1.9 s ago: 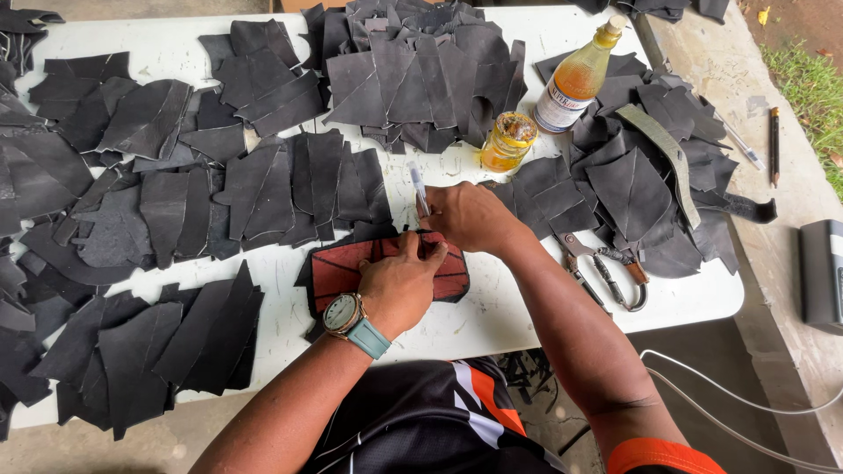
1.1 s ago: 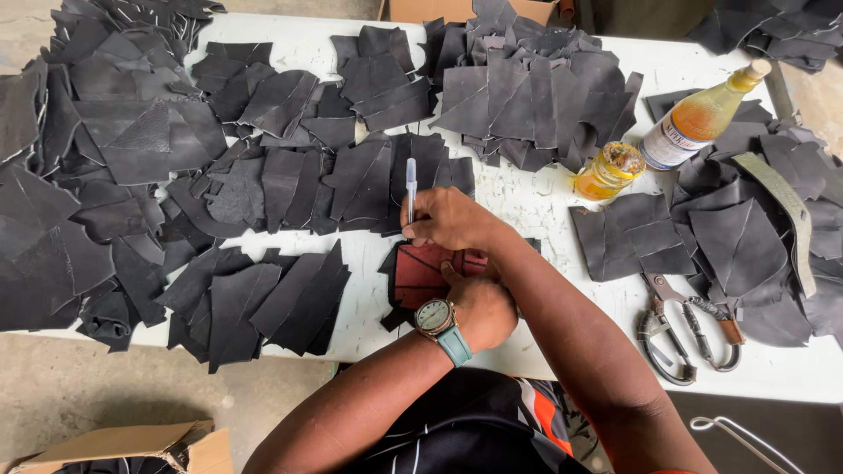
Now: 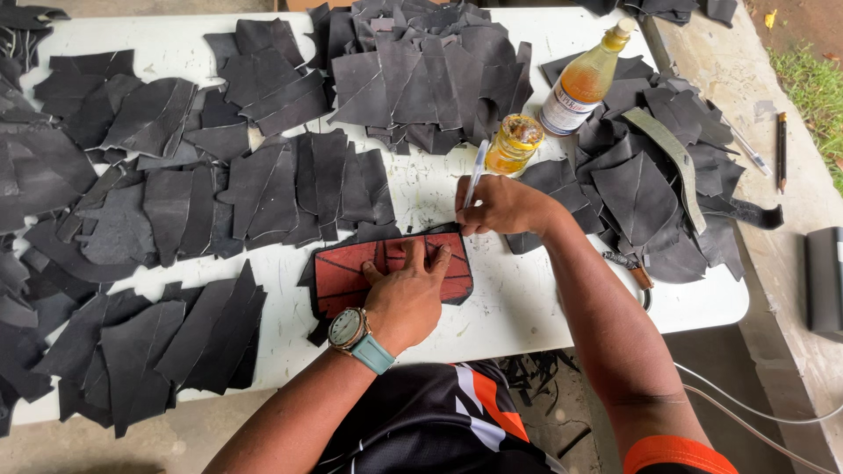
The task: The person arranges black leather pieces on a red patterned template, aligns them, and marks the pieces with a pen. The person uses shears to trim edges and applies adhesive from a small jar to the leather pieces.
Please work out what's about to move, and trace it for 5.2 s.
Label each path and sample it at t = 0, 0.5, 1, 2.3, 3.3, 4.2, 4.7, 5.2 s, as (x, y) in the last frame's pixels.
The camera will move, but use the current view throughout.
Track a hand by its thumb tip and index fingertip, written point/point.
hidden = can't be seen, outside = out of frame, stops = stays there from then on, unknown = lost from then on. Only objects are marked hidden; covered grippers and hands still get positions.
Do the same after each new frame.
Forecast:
white marking pen: (474, 178) (480, 170) (481, 175) (431, 188) (508, 251) (496, 207) (506, 255) (497, 257)
left hand: (421, 297)/(439, 248) (424, 294)/(439, 245) (423, 297)/(439, 246) (426, 297)/(439, 250) (453, 285)/(452, 244) stops
right hand: (463, 222)/(465, 217) (459, 214)/(466, 211) (462, 219)/(468, 214) (418, 221)/(422, 218) (486, 272)/(488, 264) (470, 231)/(477, 224) (484, 283)/(490, 277) (477, 287)/(481, 281)

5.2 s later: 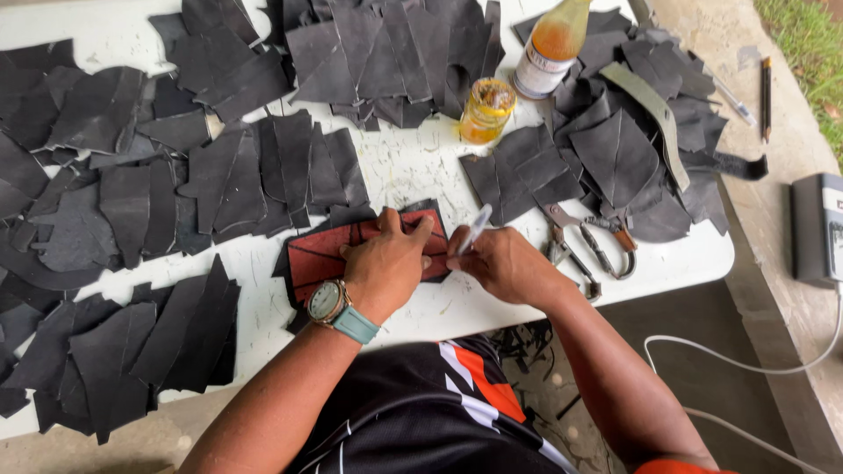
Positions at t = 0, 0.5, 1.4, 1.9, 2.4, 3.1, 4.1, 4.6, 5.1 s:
white marking pen: (470, 233) (468, 236) (472, 232) (490, 215) (469, 208) (479, 245) (455, 259) (457, 266) (427, 272)
left hand: (428, 262)/(423, 222) (427, 264)/(424, 221) (427, 264)/(422, 221) (428, 265)/(424, 221) (428, 265)/(426, 222) (418, 265)/(420, 231) (404, 263)/(425, 228) (399, 257)/(413, 236) (386, 273)/(395, 241)
right hand: (451, 265)/(455, 259) (454, 264)/(457, 258) (451, 261)/(457, 255) (462, 255)/(464, 249) (451, 237)/(460, 228) (453, 271)/(454, 265) (428, 285)/(428, 275) (422, 291)/(427, 282) (402, 295)/(404, 285)

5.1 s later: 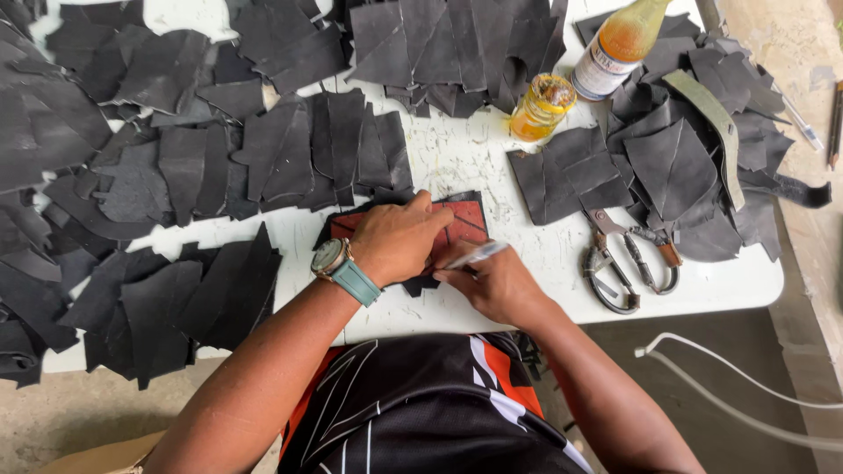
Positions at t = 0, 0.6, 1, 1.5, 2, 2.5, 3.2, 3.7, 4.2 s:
white marking pen: (472, 257) (473, 255) (426, 265) (472, 255) (396, 277) (387, 271) (487, 183) (340, 239) (333, 251)
left hand: (427, 254)/(439, 223) (395, 253)/(430, 229) (393, 255)/(426, 231) (371, 253)/(412, 234) (368, 258)/(409, 237) (371, 265)/(403, 237) (414, 253)/(411, 248) (459, 291)/(450, 268) (452, 287)/(444, 259)
right hand: (444, 277)/(446, 267) (427, 278)/(431, 272) (402, 282)/(403, 272) (432, 280)/(436, 270) (367, 287)/(362, 276) (369, 287)/(363, 277) (435, 204)/(429, 197) (322, 268)/(329, 266) (323, 276)/(329, 270)

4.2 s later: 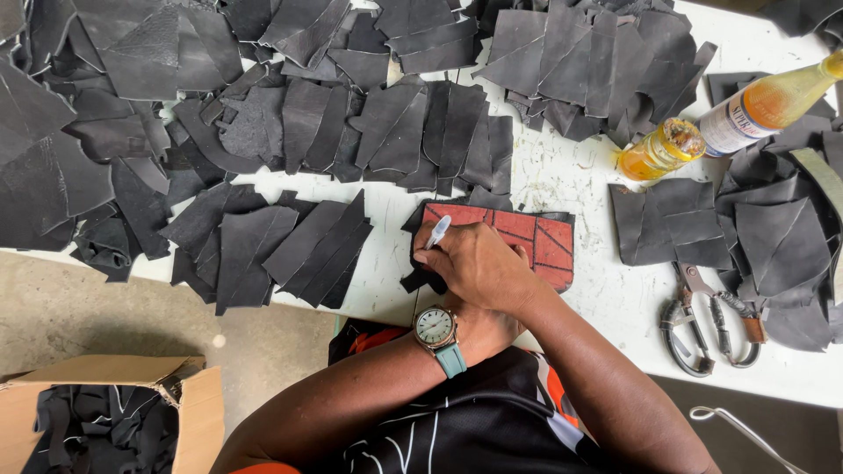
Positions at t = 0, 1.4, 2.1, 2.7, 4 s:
white marking pen: (436, 234) (439, 235) (443, 234) (452, 174) (641, 209)
left hand: (524, 300)/(522, 271) (518, 300)/(521, 257) (520, 302)/(524, 264) (525, 321)/(506, 272) (525, 285)/(547, 250)
right hand: (422, 255)/(427, 251) (424, 257)/(429, 254) (426, 258)/(428, 253) (431, 201)/(434, 196) (608, 224)/(607, 223)

